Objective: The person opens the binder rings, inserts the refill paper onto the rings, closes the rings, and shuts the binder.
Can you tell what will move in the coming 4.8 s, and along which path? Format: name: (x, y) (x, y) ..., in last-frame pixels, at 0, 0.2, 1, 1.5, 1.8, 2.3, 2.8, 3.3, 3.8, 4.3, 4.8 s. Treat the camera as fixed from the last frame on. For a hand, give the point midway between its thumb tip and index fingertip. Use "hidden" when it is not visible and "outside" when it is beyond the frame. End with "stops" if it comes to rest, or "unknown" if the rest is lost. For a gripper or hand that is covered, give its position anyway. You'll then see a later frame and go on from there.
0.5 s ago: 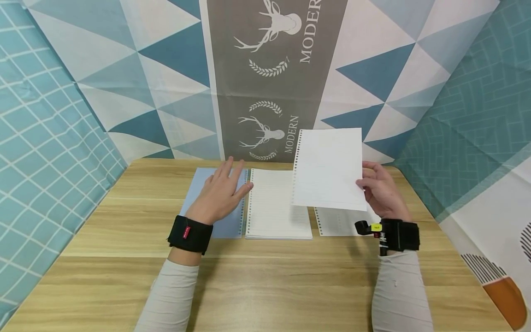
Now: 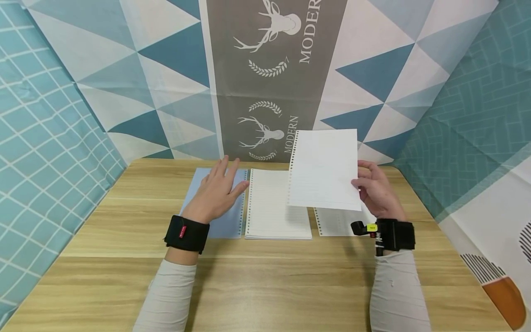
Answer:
white punched refill sheet: (324, 170) (322, 170) (319, 170) (318, 170) (313, 170) (306, 173) (301, 174) (295, 177) (287, 181) (282, 185) (277, 186)
right hand: (351, 172) (350, 170) (347, 169) (344, 169) (340, 169) (333, 170) (327, 170) (320, 172) (311, 175) (303, 178) (298, 180)

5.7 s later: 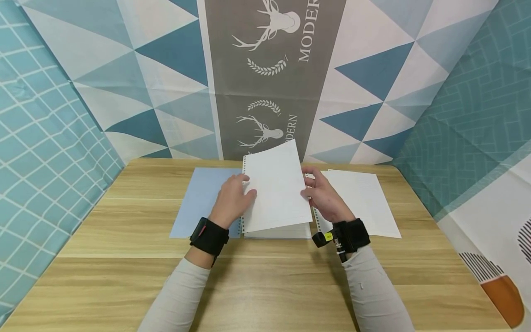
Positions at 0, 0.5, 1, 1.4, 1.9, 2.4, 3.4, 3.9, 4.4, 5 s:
left hand: (246, 185) (245, 191) (245, 198) (246, 201) (247, 203) (249, 206) (241, 217) (241, 218) (241, 225) (241, 227)

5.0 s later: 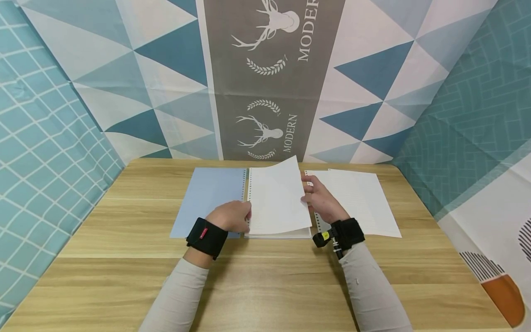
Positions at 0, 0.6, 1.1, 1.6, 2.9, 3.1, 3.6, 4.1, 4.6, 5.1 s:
right hand: (298, 187) (297, 193) (296, 196) (293, 196) (241, 198) (241, 191) (242, 189) (242, 185) (242, 192) (248, 215)

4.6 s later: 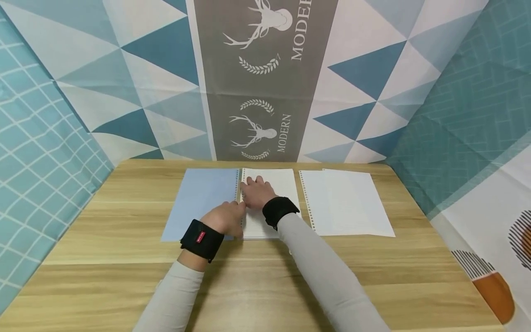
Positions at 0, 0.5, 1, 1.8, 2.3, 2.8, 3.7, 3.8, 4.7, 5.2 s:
left hand: (237, 224) (236, 225) (237, 224) (253, 185) (258, 181) (269, 184) (295, 212) (297, 215) (303, 240) (303, 245)
right hand: (236, 193) (241, 217) (248, 220) (285, 170) (316, 168) (364, 175) (377, 209) stops

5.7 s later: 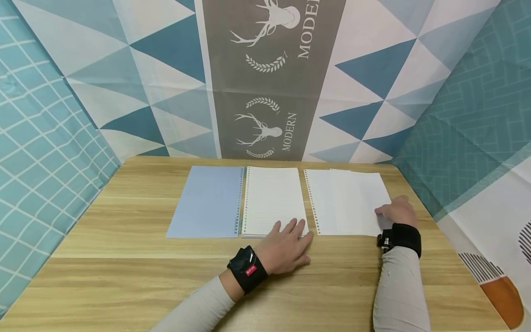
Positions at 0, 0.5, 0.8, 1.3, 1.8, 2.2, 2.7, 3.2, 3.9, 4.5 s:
white punched refill sheet: (362, 202) (362, 202) (360, 200) (360, 201) (358, 200) (357, 201) (359, 201) (357, 196) (358, 195) (360, 188)
right hand: (392, 208) (392, 208) (391, 205) (388, 202) (384, 200) (384, 203) (385, 203) (380, 199) (381, 196) (384, 191)

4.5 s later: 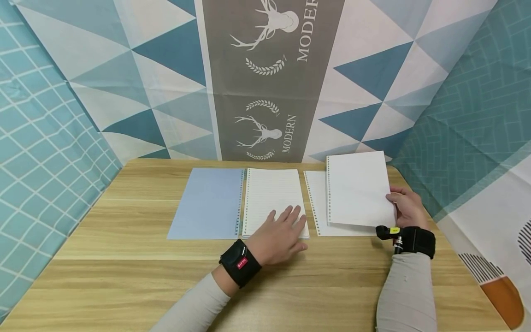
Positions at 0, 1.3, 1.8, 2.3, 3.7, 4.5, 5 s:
white punched refill sheet: (359, 189) (356, 176) (356, 171) (352, 166) (329, 162) (309, 167) (295, 171)
right hand: (383, 192) (382, 177) (383, 171) (380, 166) (356, 157) (333, 158) (318, 162)

